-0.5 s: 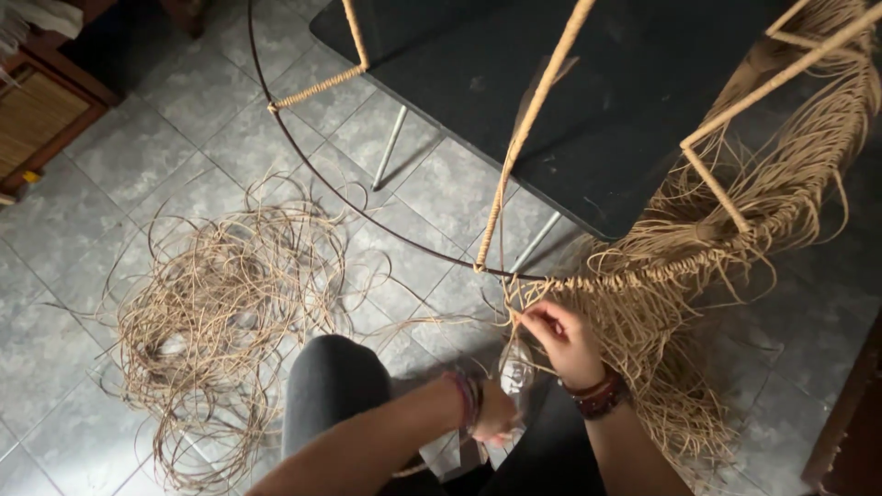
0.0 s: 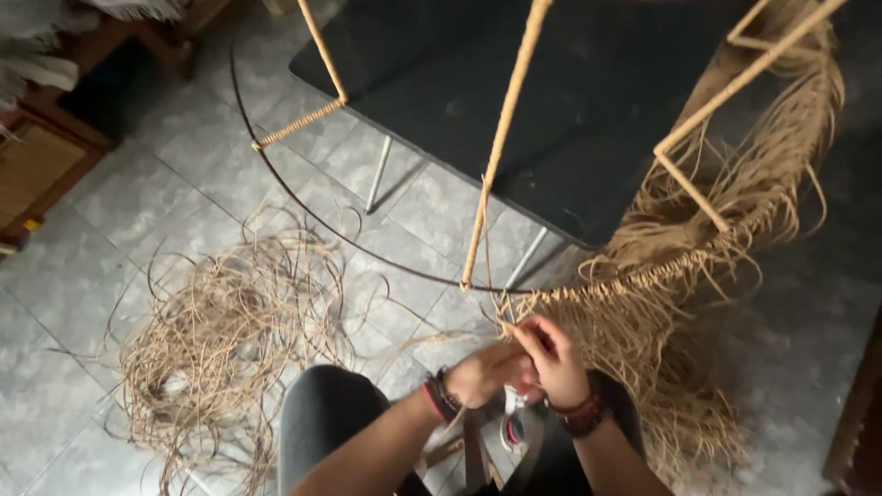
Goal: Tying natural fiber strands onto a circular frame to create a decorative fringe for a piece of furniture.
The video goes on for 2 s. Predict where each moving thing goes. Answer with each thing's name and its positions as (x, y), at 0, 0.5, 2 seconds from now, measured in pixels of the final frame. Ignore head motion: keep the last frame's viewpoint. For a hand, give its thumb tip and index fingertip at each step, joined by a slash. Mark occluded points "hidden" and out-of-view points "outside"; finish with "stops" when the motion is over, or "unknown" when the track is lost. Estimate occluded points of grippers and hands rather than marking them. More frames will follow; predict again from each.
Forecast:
left hand: (532, 378)/(538, 390) (476, 396)/(488, 376) (488, 250)/(496, 251)
right hand: (519, 338)/(516, 341) (525, 332)/(519, 335) (514, 365)/(508, 373)

